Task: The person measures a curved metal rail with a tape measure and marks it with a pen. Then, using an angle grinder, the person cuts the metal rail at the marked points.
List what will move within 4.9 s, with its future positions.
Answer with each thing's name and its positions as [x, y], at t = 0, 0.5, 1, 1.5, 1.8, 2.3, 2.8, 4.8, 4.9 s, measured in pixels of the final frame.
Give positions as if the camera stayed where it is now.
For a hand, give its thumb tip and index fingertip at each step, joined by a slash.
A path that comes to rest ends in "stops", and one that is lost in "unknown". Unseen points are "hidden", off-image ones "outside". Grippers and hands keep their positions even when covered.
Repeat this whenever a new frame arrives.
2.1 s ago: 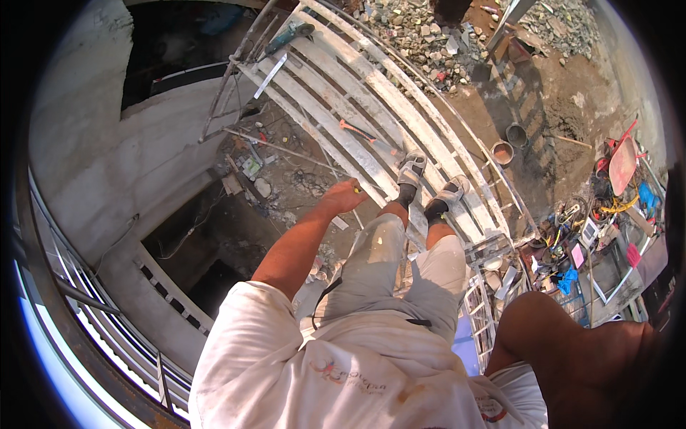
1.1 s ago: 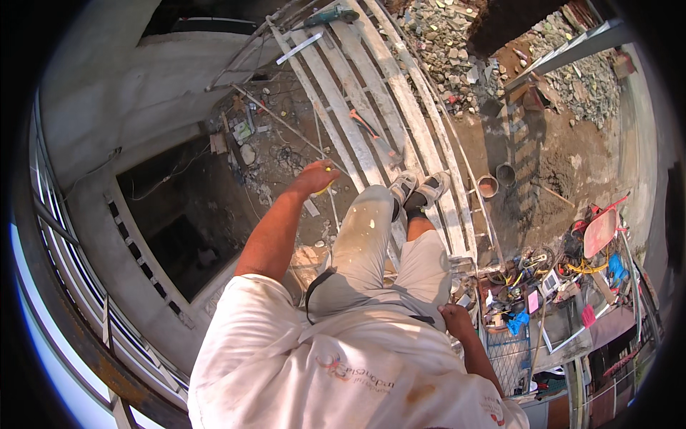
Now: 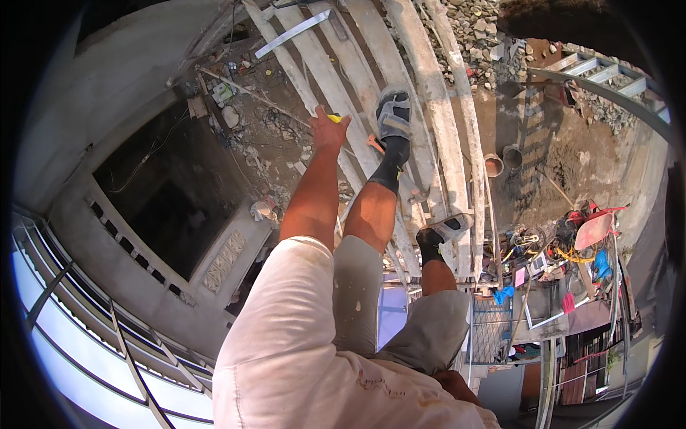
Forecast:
yellow tape measure: [334, 119] [346, 108] [343, 115] stops
teal corded angle grinder: outside outside outside outside outside [154, 145] [258, 244] hidden hidden
left hand: [351, 119]/[319, 108] [362, 109]/[327, 101] [343, 10]/outside [335, 5]/outside outside [177, 184]/[156, 152] [272, 278]/[253, 213] unknown
right hand: [427, 378]/[428, 381] [420, 351]/[422, 355] [407, 324]/[410, 329] [403, 316]/[405, 321] [412, 328]/[415, 332] [450, 350]/[452, 353] [360, 311]/[379, 259] unknown

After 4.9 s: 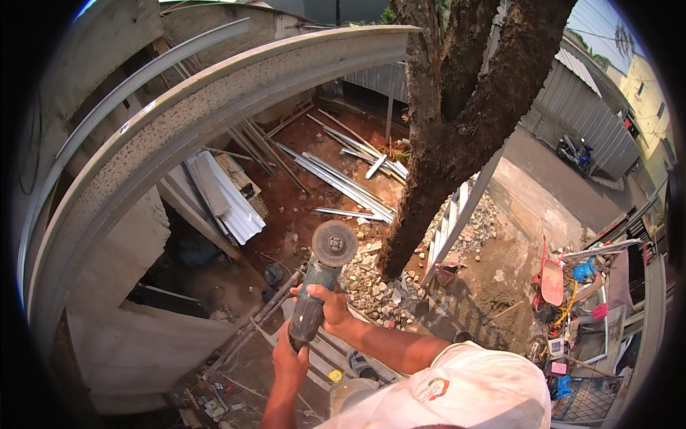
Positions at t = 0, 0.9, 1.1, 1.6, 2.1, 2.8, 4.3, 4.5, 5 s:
teal corded angle grinder: [320, 277] [396, 214] [437, 169] [404, 230] [325, 294] [457, 167] [511, 255] [500, 257] [466, 257]
left hand: [306, 344]/[290, 319] [316, 359]/[309, 351] [300, 392]/[297, 389] [219, 359]/[231, 364] [279, 239]/[291, 249] [335, 347]/[337, 343] [354, 297]/[352, 299] [356, 317]/[354, 317] [349, 329]/[341, 324]
right hand: [310, 289]/[305, 281] [403, 199]/[373, 196] [449, 159]/[420, 152] [420, 218]/[386, 212] [325, 295]/[306, 270] [474, 158]/[434, 152] [520, 245]/[503, 241] [505, 248]/[491, 247] [467, 249]/[455, 245]

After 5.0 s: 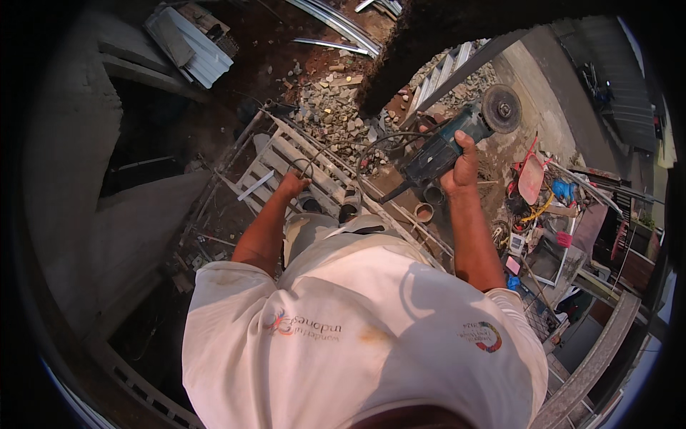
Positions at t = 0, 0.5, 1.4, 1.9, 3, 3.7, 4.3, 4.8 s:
teal corded angle grinder: [456, 139] [455, 113] [414, 104] [427, 50] [412, 3] outside outside outside
left hand: [310, 182]/[302, 175] [337, 116]/[335, 96] [309, 118]/[314, 116] [374, 136]/[363, 63] [350, 91]/[344, 38] unknown
right hand: [459, 132]/[446, 118] [452, 107]/[439, 92] [399, 104]/[411, 92] [408, 48]/[432, 27] [389, 12]/outside outside outside outside

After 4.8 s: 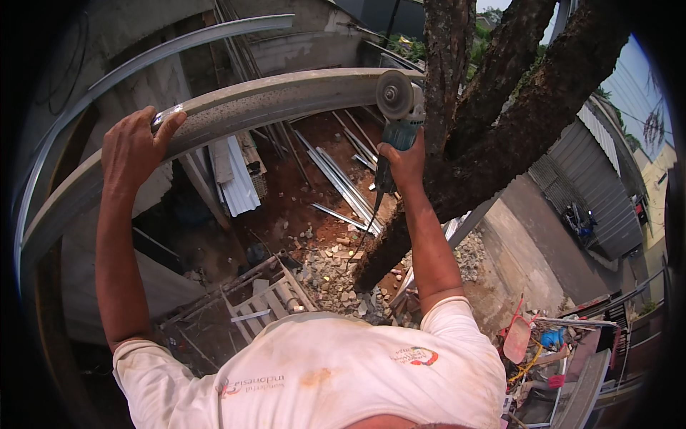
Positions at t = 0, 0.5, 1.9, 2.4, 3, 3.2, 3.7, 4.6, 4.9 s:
teal corded angle grinder: [399, 132] [398, 132] [399, 128] [400, 128] [401, 126] [401, 126] [403, 123] [409, 115] [414, 111]
right hand: [379, 145]/[417, 126] [379, 143]/[417, 125] [379, 141]/[415, 124] [379, 140]/[416, 124] [381, 139]/[416, 121] [381, 138]/[419, 120] [383, 136]/[420, 119] [391, 131]/[409, 112] [396, 129]/[416, 109]

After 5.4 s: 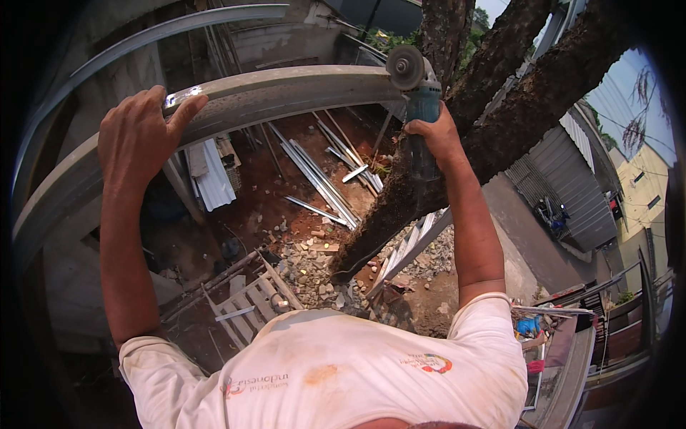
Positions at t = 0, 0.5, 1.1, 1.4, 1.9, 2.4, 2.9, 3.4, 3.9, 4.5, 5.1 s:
teal corded angle grinder: [422, 107] [426, 103] [427, 95] [427, 97] [436, 104] [415, 165] [391, 154] [390, 149] stops
left hand: [202, 99]/[157, 110] [205, 98]/[157, 116] [204, 98]/[159, 112] [205, 99]/[160, 113] [207, 98]/[160, 114] [196, 96]/[151, 113] [184, 96]/[141, 101] unknown
right hand: [409, 125]/[421, 107] [415, 124]/[424, 103] [419, 119]/[426, 98] [419, 120]/[426, 99] [424, 125]/[434, 103] [401, 176]/[415, 157] [378, 167]/[397, 148] [377, 162]/[395, 144] stops

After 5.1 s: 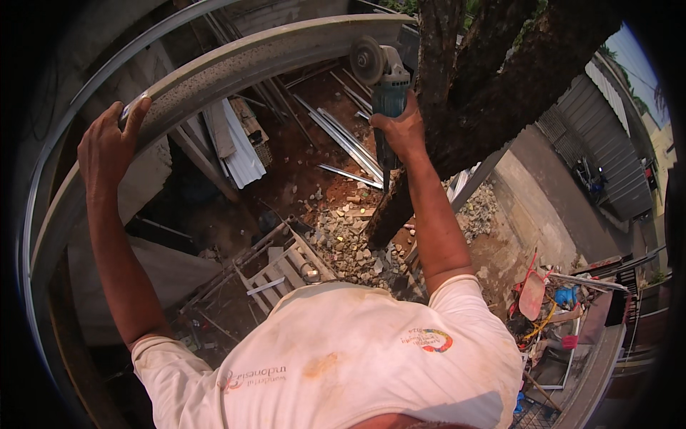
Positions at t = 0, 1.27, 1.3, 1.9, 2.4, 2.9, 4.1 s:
teal corded angle grinder: [388, 100] [384, 103] [385, 103] [382, 107] [380, 107] stops

